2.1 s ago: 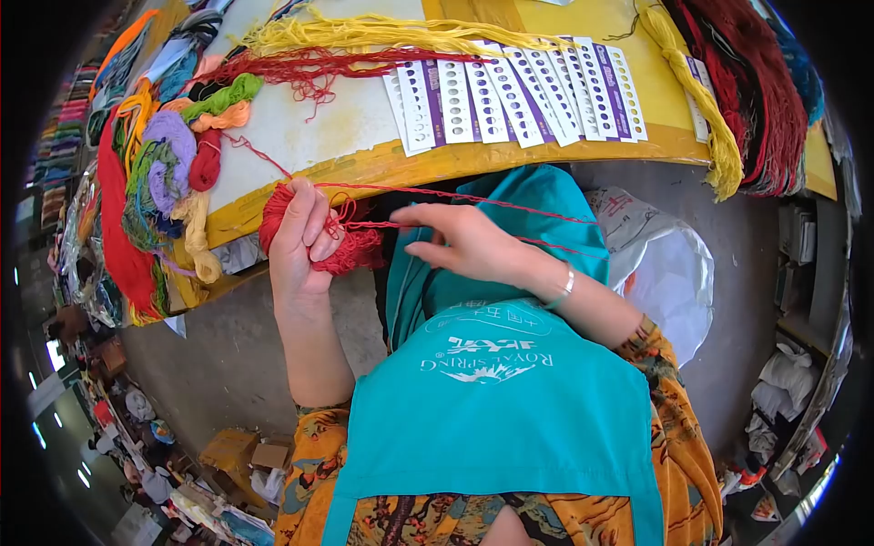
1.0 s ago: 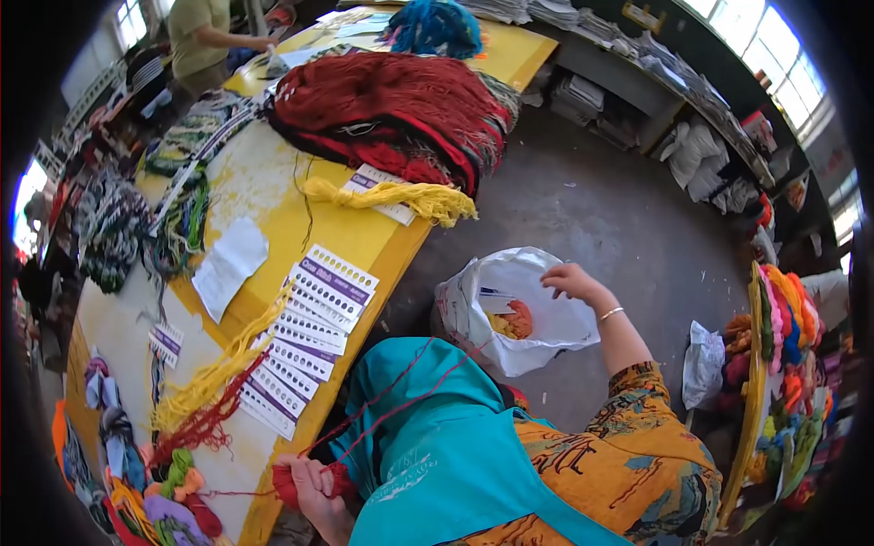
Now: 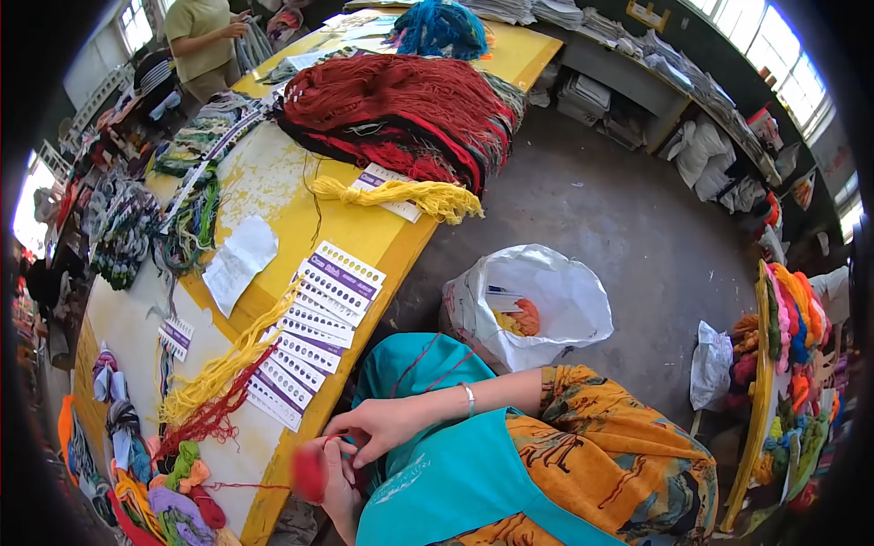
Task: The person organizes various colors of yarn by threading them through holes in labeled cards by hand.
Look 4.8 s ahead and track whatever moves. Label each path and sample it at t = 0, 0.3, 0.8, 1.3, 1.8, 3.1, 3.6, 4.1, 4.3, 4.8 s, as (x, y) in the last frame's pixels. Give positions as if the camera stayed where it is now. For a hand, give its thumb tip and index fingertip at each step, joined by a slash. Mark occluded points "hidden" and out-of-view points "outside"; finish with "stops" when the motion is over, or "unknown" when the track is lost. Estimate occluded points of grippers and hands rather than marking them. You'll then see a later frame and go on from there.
red yarn skein: (311, 471) (314, 459) (339, 452) (332, 458) (321, 451) (276, 410) (291, 391) (294, 389) (293, 388) (292, 396)
red yarn strand: (430, 371) (399, 388) (472, 388) hidden hidden (294, 318) (291, 314) (290, 313) (289, 314) (291, 322)
white and purple punched card: (300, 349) (300, 349) (300, 349) (300, 349) (300, 349) (300, 349) (311, 333) (315, 332) stops
left hand: (326, 442)/(327, 441) (323, 432)/(331, 434) (368, 426)/(372, 427) (358, 430)/(364, 428) (345, 420)/(352, 421) (249, 351)/(266, 341) (279, 330)/(280, 320) (280, 327)/(282, 322) (281, 327)/(285, 324) (271, 328)/(283, 329)
right hand: (357, 463)/(335, 441) (459, 336)/(470, 347) (670, 240)/(672, 236) (359, 443)/(332, 412) (360, 435)/(333, 410) (286, 312)/(287, 310) (286, 311)/(288, 308) (286, 314)/(287, 312) (285, 316)/(285, 313) (273, 319)/(283, 313)

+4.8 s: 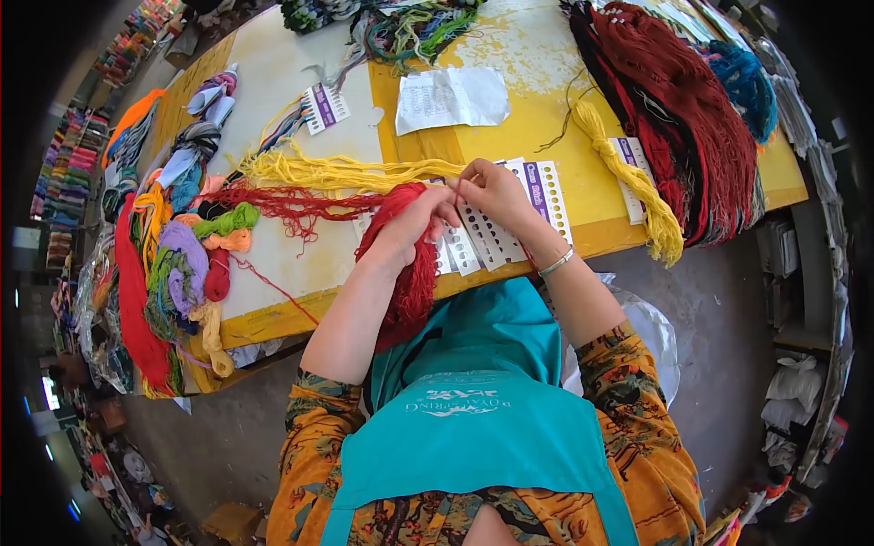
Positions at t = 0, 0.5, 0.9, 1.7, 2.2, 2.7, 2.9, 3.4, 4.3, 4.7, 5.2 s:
red yarn skein: (410, 266) (413, 271) (258, 277) (390, 287) (384, 285) (375, 282) stops
red yarn strand: (455, 191) (442, 181) (343, 179) (344, 192) (344, 192) (344, 192) hidden hidden hidden hidden hidden
white and purple punched card: (483, 235) (468, 233) (479, 229) (471, 222) (466, 216) stops
left hand: (449, 191)/(459, 202) (441, 174)/(444, 183) (196, 162)/(199, 168) (385, 236)/(419, 213) (388, 240)/(426, 231) (413, 255)/(417, 226) (412, 253)/(414, 224) (413, 251)/(416, 223) (417, 249)/(419, 222) (417, 251)/(419, 225) (410, 262)/(427, 247)
right hand: (455, 183)/(465, 184) (462, 177)/(468, 175) (467, 184)/(467, 181) (419, 256)/(413, 255) (437, 248)/(434, 252) (438, 250)/(435, 253) (432, 252)/(432, 256) (436, 250)/(437, 252) (436, 248)/(437, 250) (436, 247)/(437, 249) (437, 257)/(435, 260)

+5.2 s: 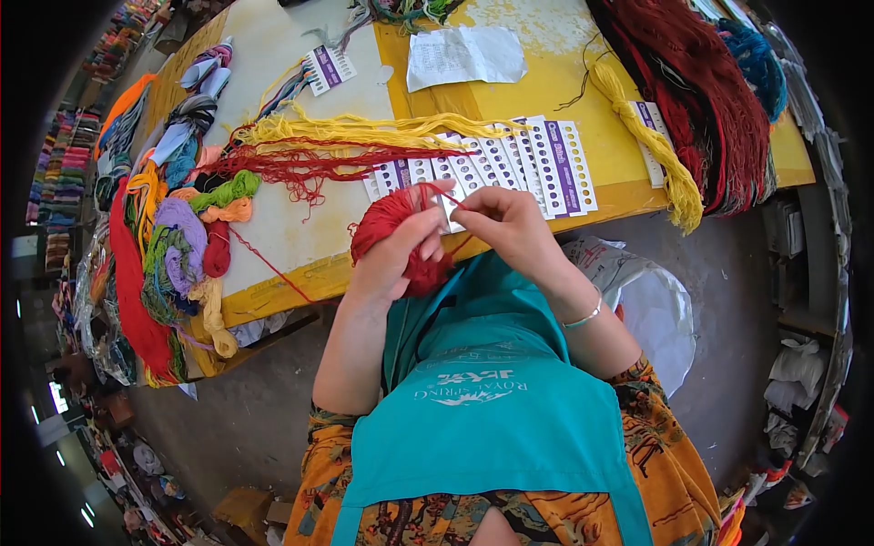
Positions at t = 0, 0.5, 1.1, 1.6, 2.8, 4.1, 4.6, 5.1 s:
red yarn skein: (396, 239) (307, 313) (374, 293) (425, 240) (443, 273) (423, 264) (418, 229) (439, 217)
red yarn strand: (448, 199) (523, 278) (575, 309) (503, 211) (563, 291) (616, 303) (500, 202) (502, 168)
left hand: (435, 215)/(452, 200) (212, 299)/(214, 317) (305, 259)/(333, 196) (482, 196)/(488, 206) (450, 214)/(460, 226) (482, 257)/(479, 244) (473, 189)/(464, 173) (480, 166)/(479, 156)
right hand: (464, 211)/(460, 215) (667, 232)/(670, 257) (645, 212)/(642, 196) (520, 216)/(506, 204) (700, 311)/(702, 309) (454, 299)/(431, 213) (492, 217)/(492, 190) (515, 183)/(516, 178)

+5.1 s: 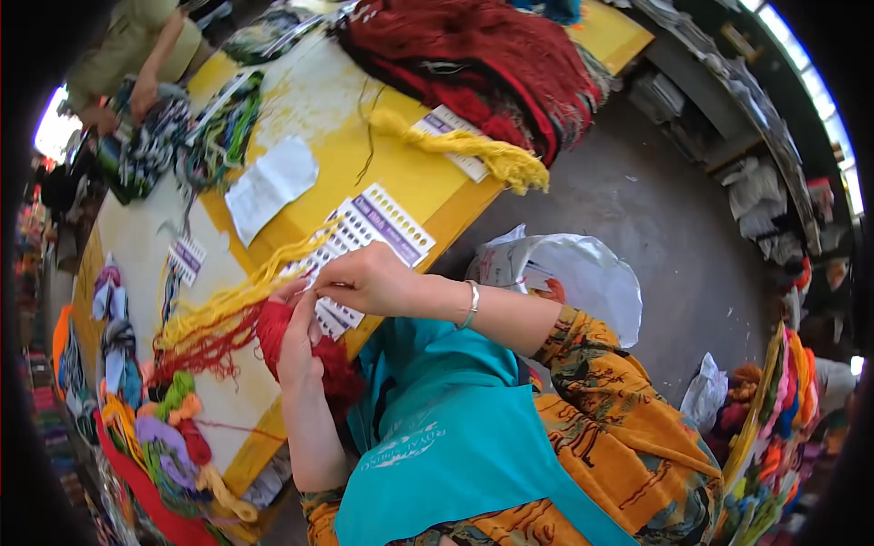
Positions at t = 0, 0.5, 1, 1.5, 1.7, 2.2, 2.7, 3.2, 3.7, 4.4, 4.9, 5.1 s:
red yarn skein: (300, 348) (315, 341) (326, 338) (323, 333) (320, 321) (314, 324) (310, 329) (309, 326) (260, 399) (251, 408) (265, 391) (263, 385)
red yarn strand: (317, 284) (314, 215) (322, 228) (316, 229) (310, 230) (309, 242) (306, 246) (293, 252) (244, 317) (218, 342) (218, 342) hidden
white and purple punched card: (346, 270) (346, 270) (346, 270) (346, 270) (346, 270) (342, 272) (341, 274) (338, 277) (321, 298) (256, 337) stops
left hand: (303, 291)/(301, 282) (279, 273)/(291, 255) (293, 267)/(306, 257) (301, 258)/(309, 254) (303, 257)/(311, 246) (308, 253)/(307, 246) (299, 258)/(302, 258) (299, 248)/(323, 268) (190, 333)/(194, 352) (211, 363)/(224, 322) (244, 345)/(254, 315) (263, 338)/(255, 313)
right hand: (329, 291)/(326, 287) (317, 213)/(319, 211) (323, 228)/(326, 227) (320, 227)/(321, 223) (321, 231)/(321, 227) (320, 239)/(323, 236) (318, 242)/(319, 235) (303, 237)/(313, 236) (303, 239)/(309, 240) (270, 320)/(269, 318) (274, 329)/(278, 331) (277, 331)/(279, 332)

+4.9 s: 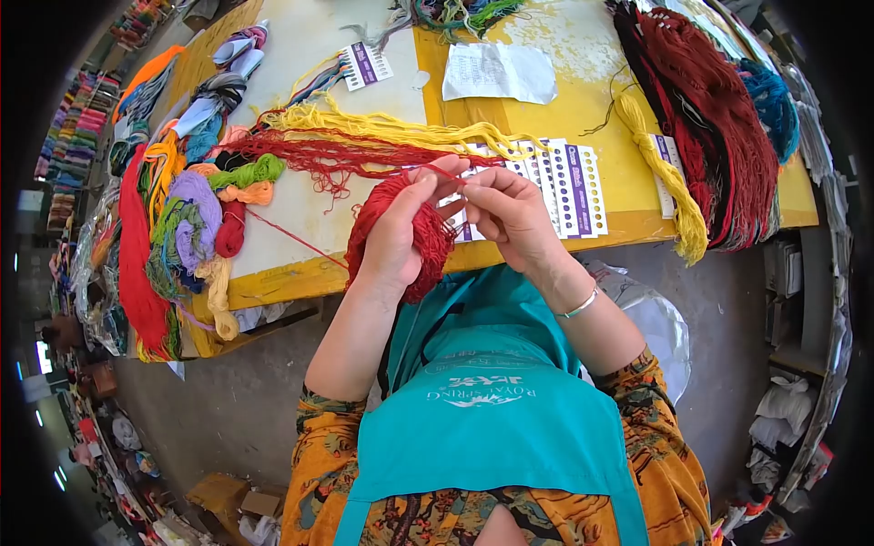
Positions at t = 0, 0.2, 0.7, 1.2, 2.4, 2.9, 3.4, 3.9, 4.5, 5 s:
red yarn skein: (403, 235) (401, 228) (399, 225) (369, 267) (481, 230) (480, 224) (495, 221) (491, 224) stops
red yarn strand: (453, 179) (450, 178) (459, 179) (491, 225) (571, 202) (588, 243) (586, 240) (585, 245) (589, 247) (533, 160)
white and purple punched card: (552, 188) (552, 188) (552, 188) (552, 188) (552, 188) (552, 188) (553, 204) stops
left hand: (426, 176)/(454, 159) (449, 186)/(451, 158) (451, 185)/(455, 157) (306, 180)/(307, 200) (540, 196)/(540, 191) (511, 159)/(519, 166) (542, 167)/(540, 162) (530, 171)/(532, 165) (515, 158)/(516, 160) (524, 156)/(527, 164)
right hand: (472, 188)/(473, 193) (468, 192)/(468, 194) (477, 186)/(477, 186) (570, 199)/(566, 203) (573, 213)/(568, 175) (563, 158)/(561, 158) (550, 151)/(547, 150) (545, 162)/(545, 163) (537, 163)/(539, 159) (532, 165)/(539, 158)

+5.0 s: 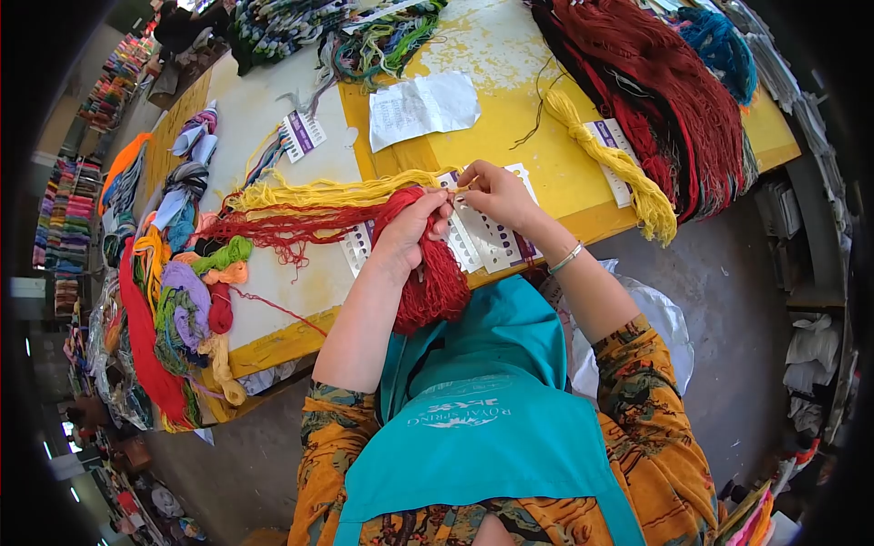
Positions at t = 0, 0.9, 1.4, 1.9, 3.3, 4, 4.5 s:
red yarn skein: (423, 266) (410, 279) (298, 306) (349, 304) (348, 291) (354, 292) (326, 348)
red yarn strand: (455, 194) (433, 196) (363, 204) (319, 223) stops
red yarn strand: hidden hidden hidden hidden (385, 239) (389, 240) (484, 314)
white and purple punched card: (489, 235) (494, 232) (491, 233) (460, 227) stops
left hand: (445, 193)/(451, 199) (401, 185)/(395, 198) (241, 206)/(252, 198) (351, 235)/(382, 204) (372, 253)/(386, 219) (379, 255)/(395, 245) (228, 327)/(228, 334)
right hand: (460, 197)/(468, 187) (463, 183)/(468, 183) (469, 190)/(466, 184) (368, 255)/(369, 256) (408, 242)/(410, 241) (405, 245)/(404, 245) (618, 252)/(616, 264)

